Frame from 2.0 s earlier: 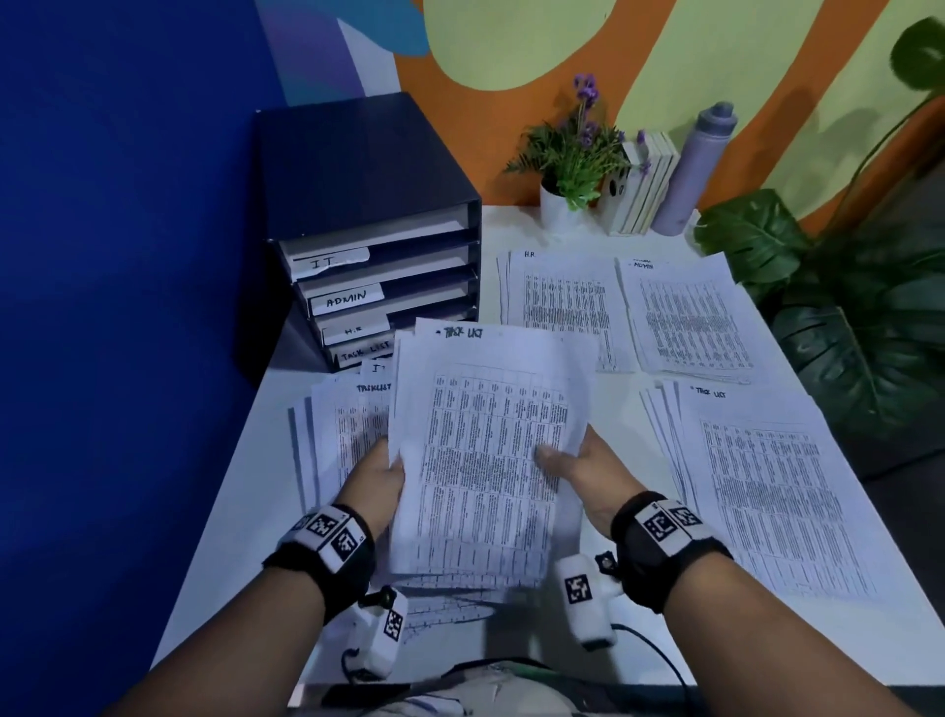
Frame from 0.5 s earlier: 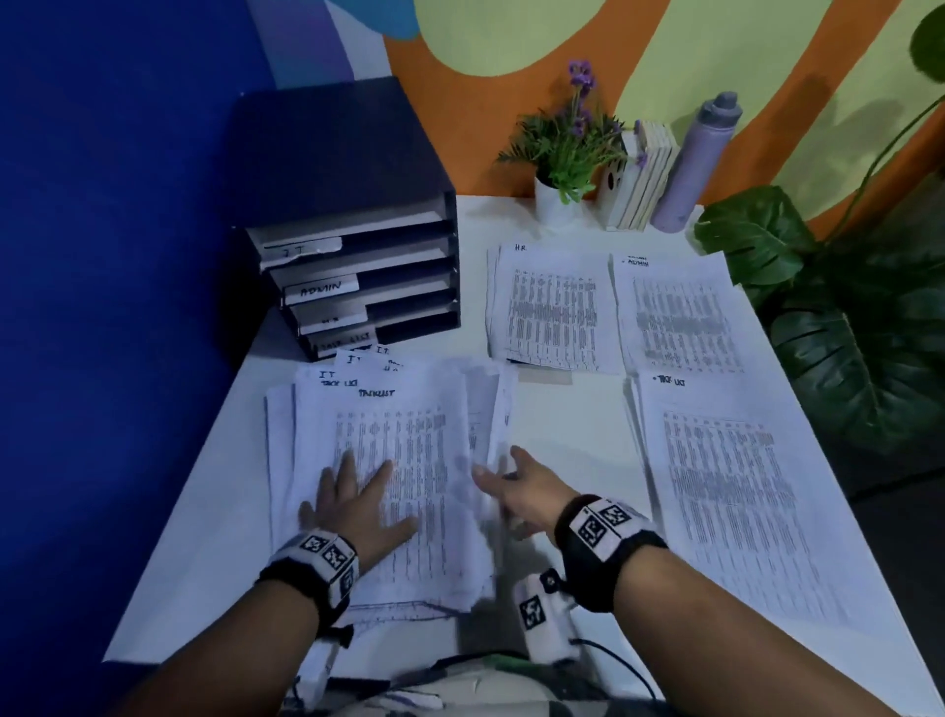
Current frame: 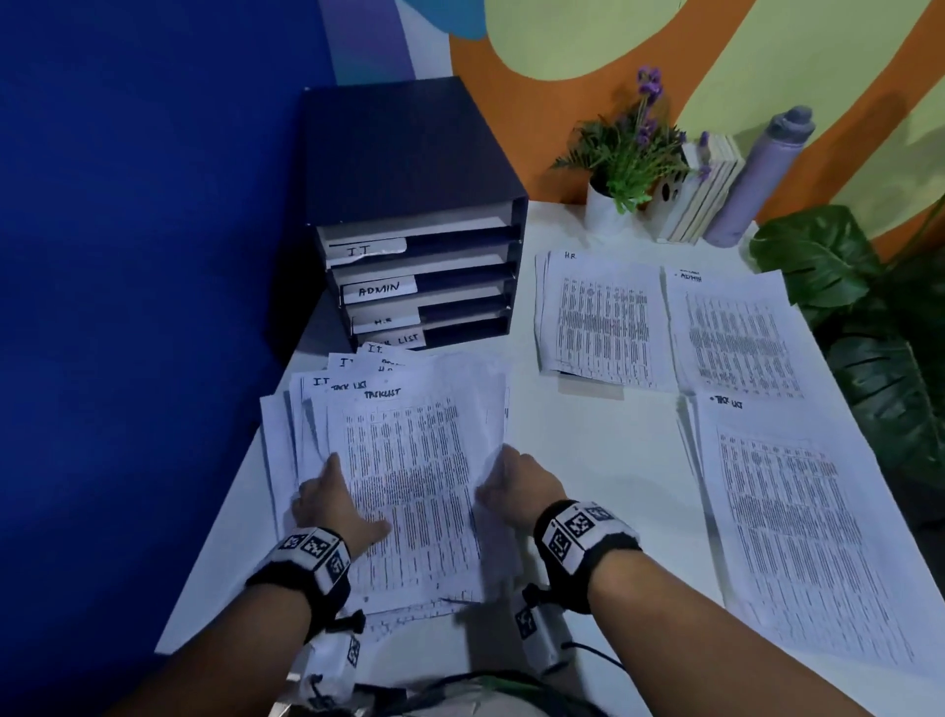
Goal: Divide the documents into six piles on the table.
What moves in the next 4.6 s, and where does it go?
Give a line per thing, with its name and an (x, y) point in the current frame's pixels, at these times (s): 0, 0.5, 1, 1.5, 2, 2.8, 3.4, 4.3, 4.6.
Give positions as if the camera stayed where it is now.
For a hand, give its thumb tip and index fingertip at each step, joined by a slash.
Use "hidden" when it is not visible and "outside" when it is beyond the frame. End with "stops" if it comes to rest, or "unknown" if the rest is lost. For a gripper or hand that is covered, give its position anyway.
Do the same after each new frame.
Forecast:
sheets headed TASKLIST: (409, 488) (468, 479) (508, 458) (515, 478) (487, 469) (496, 461) (499, 473) (748, 479) (801, 500)
table sheets headed IT: hidden hidden (404, 474) (415, 472) (407, 480) (394, 493) (403, 487) (554, 446) (607, 468)
left hand: (391, 522)/(325, 453) (378, 473)/(372, 449) (391, 479)/(363, 444) (401, 484)/(394, 478) (366, 496)/(310, 464) (390, 502)/(358, 445) (382, 474)/(375, 473) (478, 427)/(476, 405) (533, 452)/(525, 433)
right hand: (484, 483)/(500, 466) (555, 466)/(556, 480) (586, 469)/(586, 466) (580, 490)/(585, 486) (569, 468)/(569, 467) (572, 474)/(575, 475) (577, 486)/(583, 473) (868, 489)/(856, 456) (925, 510)/(929, 476)

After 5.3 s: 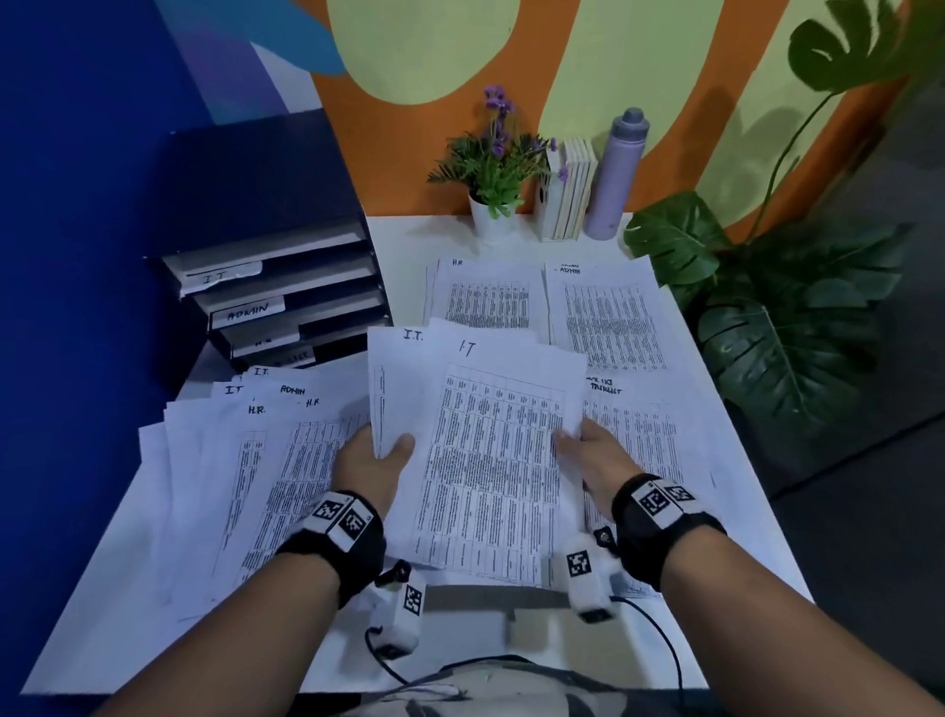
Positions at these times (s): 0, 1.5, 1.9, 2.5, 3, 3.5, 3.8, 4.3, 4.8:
table sheets headed IT: (484, 458) (510, 478) (491, 449) stops
table sheets headed H.R.: (295, 488) (295, 488) (295, 488) (326, 499) (347, 488) (366, 460) (356, 426) (459, 343) (500, 307)
table sheets headed ADMIN: (300, 390) (300, 390) (300, 390) (300, 390) (307, 366) (253, 441) (250, 423) (296, 423) (306, 450)
left hand: (408, 434)/(403, 430) (438, 498)/(454, 441) (403, 450)/(399, 409) (255, 508)/(246, 479) (262, 480)/(253, 482) (255, 446)/(257, 445) (277, 438)/(270, 428) (247, 442)/(234, 429) (250, 468)/(245, 451)
right hand: (555, 427)/(562, 422) (619, 511)/(595, 471) (507, 449)/(496, 446) (395, 472)/(402, 476) (410, 475)/(429, 470) (434, 442)/(444, 450) (422, 396)/(434, 401) (518, 385)/(533, 356) (542, 332)/(561, 310)

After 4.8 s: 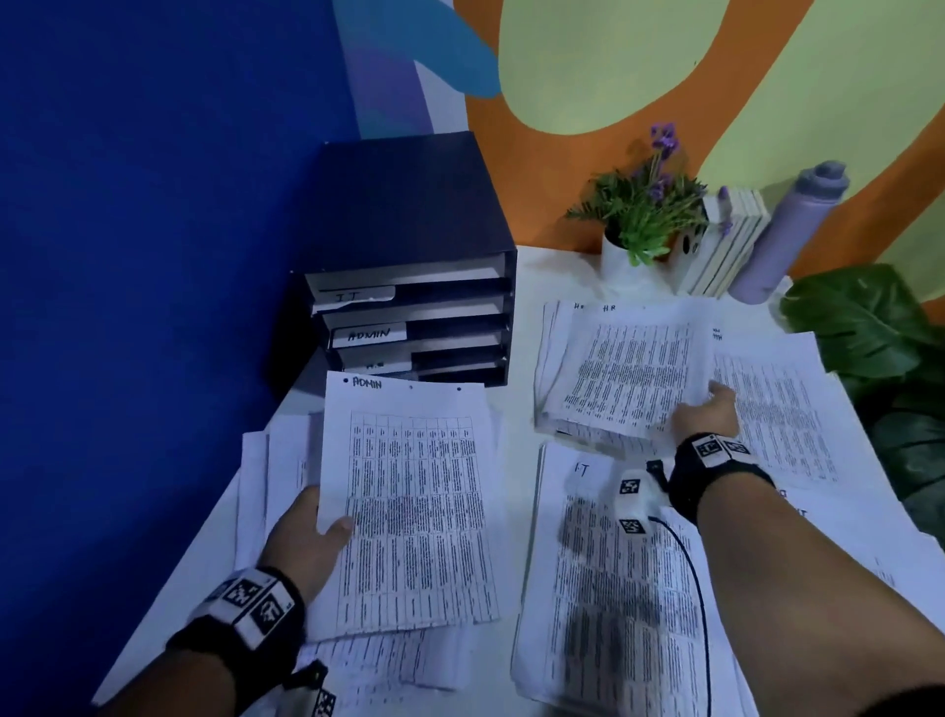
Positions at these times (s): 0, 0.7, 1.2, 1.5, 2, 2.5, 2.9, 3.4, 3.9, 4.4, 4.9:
table sheets headed H.R.: (632, 370) (608, 373) stops
table sheets headed ADMIN: (411, 506) (465, 563) (459, 593) (473, 592) (455, 528) (447, 449) (466, 380) (768, 394) (771, 402) (758, 411) (758, 411)
text sheets headed I.T.: hidden hidden hidden hidden hidden hidden hidden (411, 544) (411, 544) (411, 544) (441, 530)
left hand: (348, 513)/(345, 491) (347, 540)/(335, 496) (343, 548)/(341, 504) (359, 568)/(332, 525) (354, 471)/(368, 474) (383, 450)/(369, 425) (408, 404)/(377, 394) (433, 496)/(413, 460) (421, 535)/(393, 488) (410, 576)/(379, 515) (333, 513)/(307, 504)
right hand: (687, 411)/(712, 388) (531, 513)/(537, 524) (531, 533)/(541, 549) (553, 536)/(559, 550) (545, 498)/(550, 474) (516, 487)/(531, 452) (565, 485)/(577, 501) (796, 479)/(800, 483) (802, 466)/(790, 457) (493, 518)/(498, 536) (503, 542)/(502, 538)

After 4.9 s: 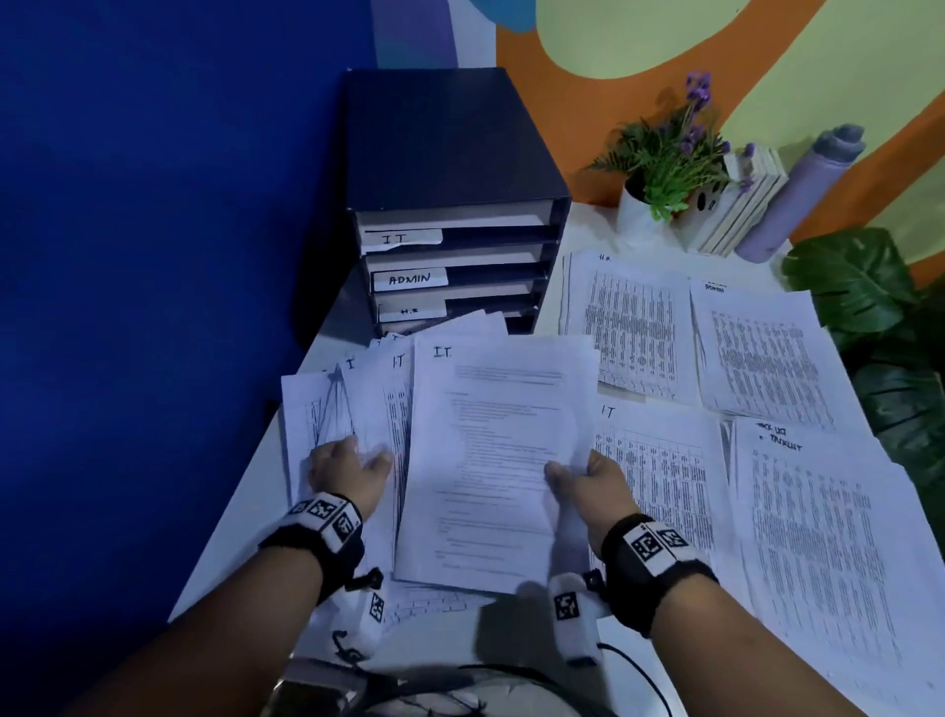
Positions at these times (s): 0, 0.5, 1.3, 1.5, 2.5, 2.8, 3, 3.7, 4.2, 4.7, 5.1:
text sheets headed I.T.: (498, 463) (489, 490) (522, 487) (525, 503) (524, 478) (552, 465) (589, 445) (581, 437) (613, 421) (651, 437) (680, 517)
table sheets headed Admin: hidden (374, 422) hidden hidden hidden (415, 449) (419, 455) (572, 563) stops
left hand: (385, 450)/(354, 443) (401, 473)/(387, 426) (382, 445)/(382, 435) (385, 472)/(378, 455) (394, 438)/(390, 429) (393, 428)/(388, 403) (367, 436)/(362, 367) (454, 382)/(441, 357) (482, 347)/(462, 330) (486, 362)/(466, 336) (452, 468)/(418, 419)
right hand: (547, 474)/(548, 470) (538, 464)/(545, 468) (586, 457)/(583, 448) (578, 468)/(579, 469) (583, 464)/(581, 446) (603, 448)/(621, 460) (638, 428)/(662, 450) (615, 411)/(638, 360) (621, 409)/(651, 363) (686, 419)/(706, 380) (706, 495)/(729, 431)

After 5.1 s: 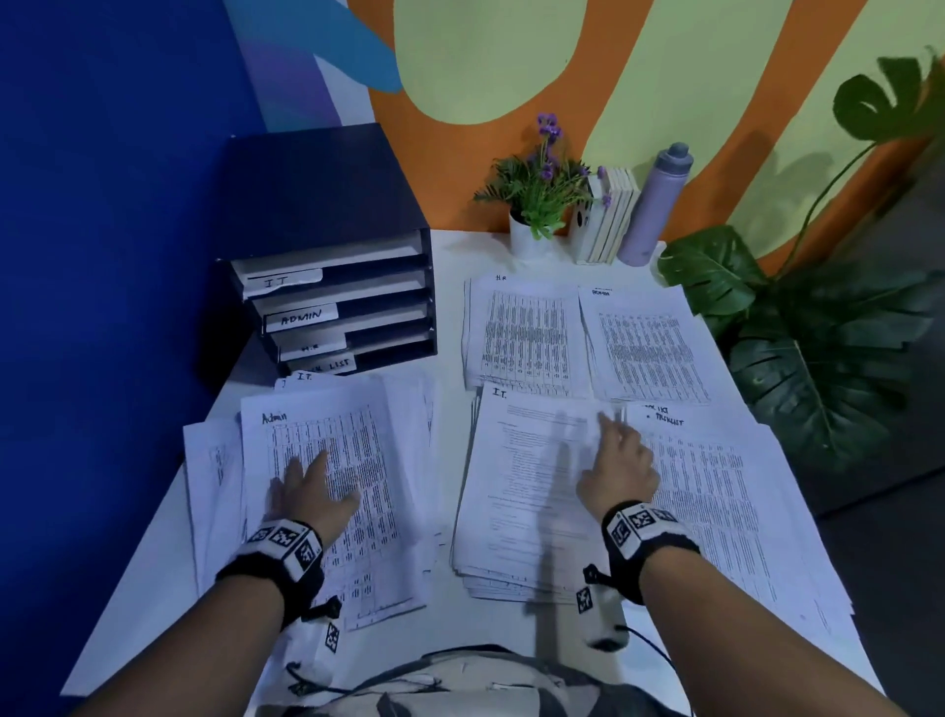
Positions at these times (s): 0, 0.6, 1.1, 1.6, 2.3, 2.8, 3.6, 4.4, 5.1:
text sheets headed I.T.: (534, 492) (498, 456) stops
table sheets headed Admin: (332, 495) (332, 495) (296, 522) (315, 493) (384, 501) (339, 487) (354, 492) (378, 440) (456, 381)
left hand: (355, 489)/(321, 448) (365, 577)/(334, 503) (309, 504)/(297, 506) (318, 506)/(315, 484) (340, 549)/(307, 484) (288, 492)/(296, 465) (257, 526)/(240, 505) (285, 415)/(302, 419) (378, 391)/(358, 373)
right hand: (590, 476)/(602, 415) (448, 461)/(468, 447) (462, 493)/(462, 492) (471, 480)/(482, 491) (492, 499)/(493, 495) (467, 484)/(455, 469) (474, 483)/(468, 480) (465, 439)/(473, 419) (537, 434)/(540, 440)

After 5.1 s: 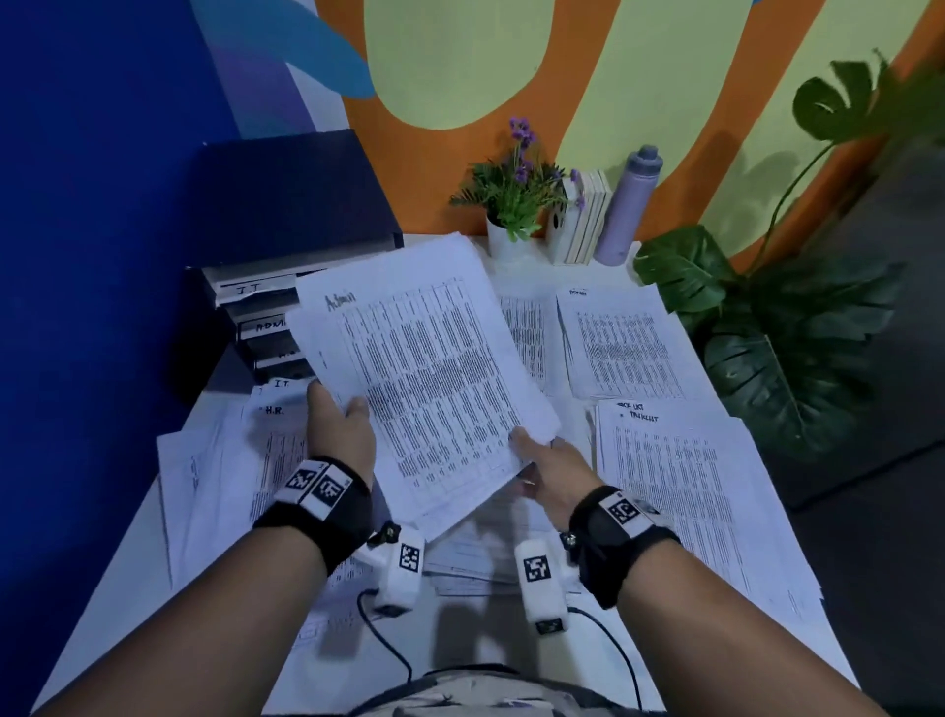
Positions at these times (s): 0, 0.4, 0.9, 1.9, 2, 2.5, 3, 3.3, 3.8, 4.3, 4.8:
table sheets headed Admin: (425, 381) (489, 383) (651, 328) (628, 343) stops
table sheets headed H.R.: (278, 473) (278, 473) (278, 473) (369, 539) (376, 532) (384, 524) (398, 500) (397, 501) (388, 499) (391, 500) (418, 466)
left hand: (352, 395)/(332, 377) (404, 426)/(371, 398) (378, 456)/(363, 435) (341, 557)/(321, 505) (322, 537)/(306, 492) (267, 513)/(253, 480) (258, 502)/(258, 477) (248, 501)/(250, 478) (288, 474)/(281, 471) (288, 459)/(286, 474) (268, 404)/(285, 407)
right hand: (513, 433)/(517, 439) (549, 431)/(547, 419) (642, 370)/(645, 382) (392, 481)/(405, 481) (411, 484)/(418, 486) (438, 482)/(442, 488) (457, 473)/(462, 475) (454, 468)/(458, 465) (446, 465)/(447, 447) (465, 457)/(462, 445) (477, 436)/(480, 406)

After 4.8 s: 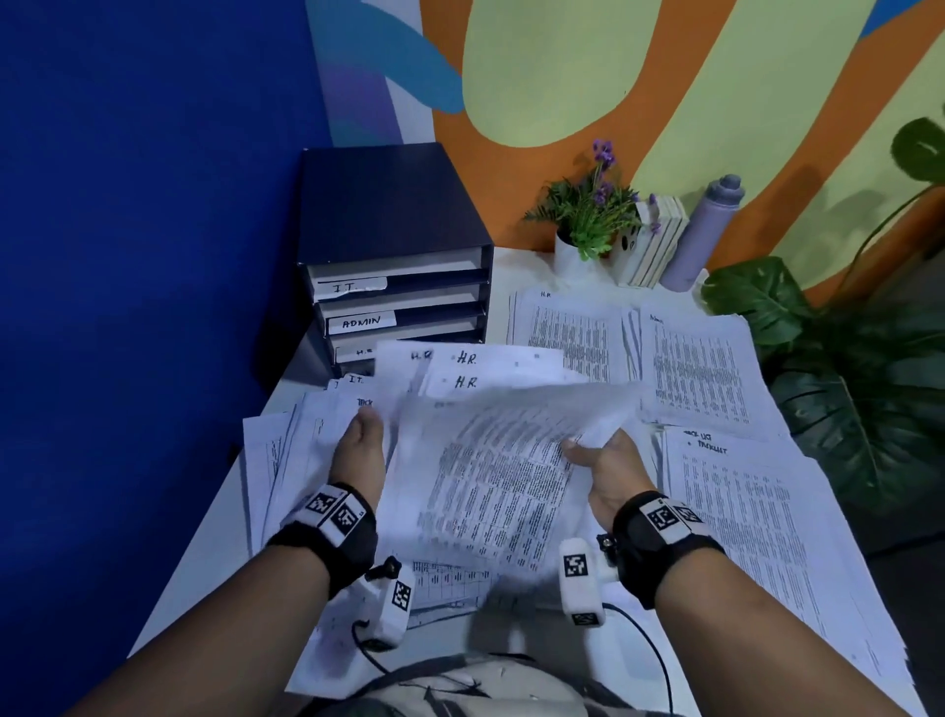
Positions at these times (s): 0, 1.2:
table sheets headed H.R.: (495, 473) (518, 375)
left hand: (368, 399)/(375, 403) (413, 406)/(395, 387)
right hand: (558, 450)/(563, 420) (598, 424)/(595, 430)

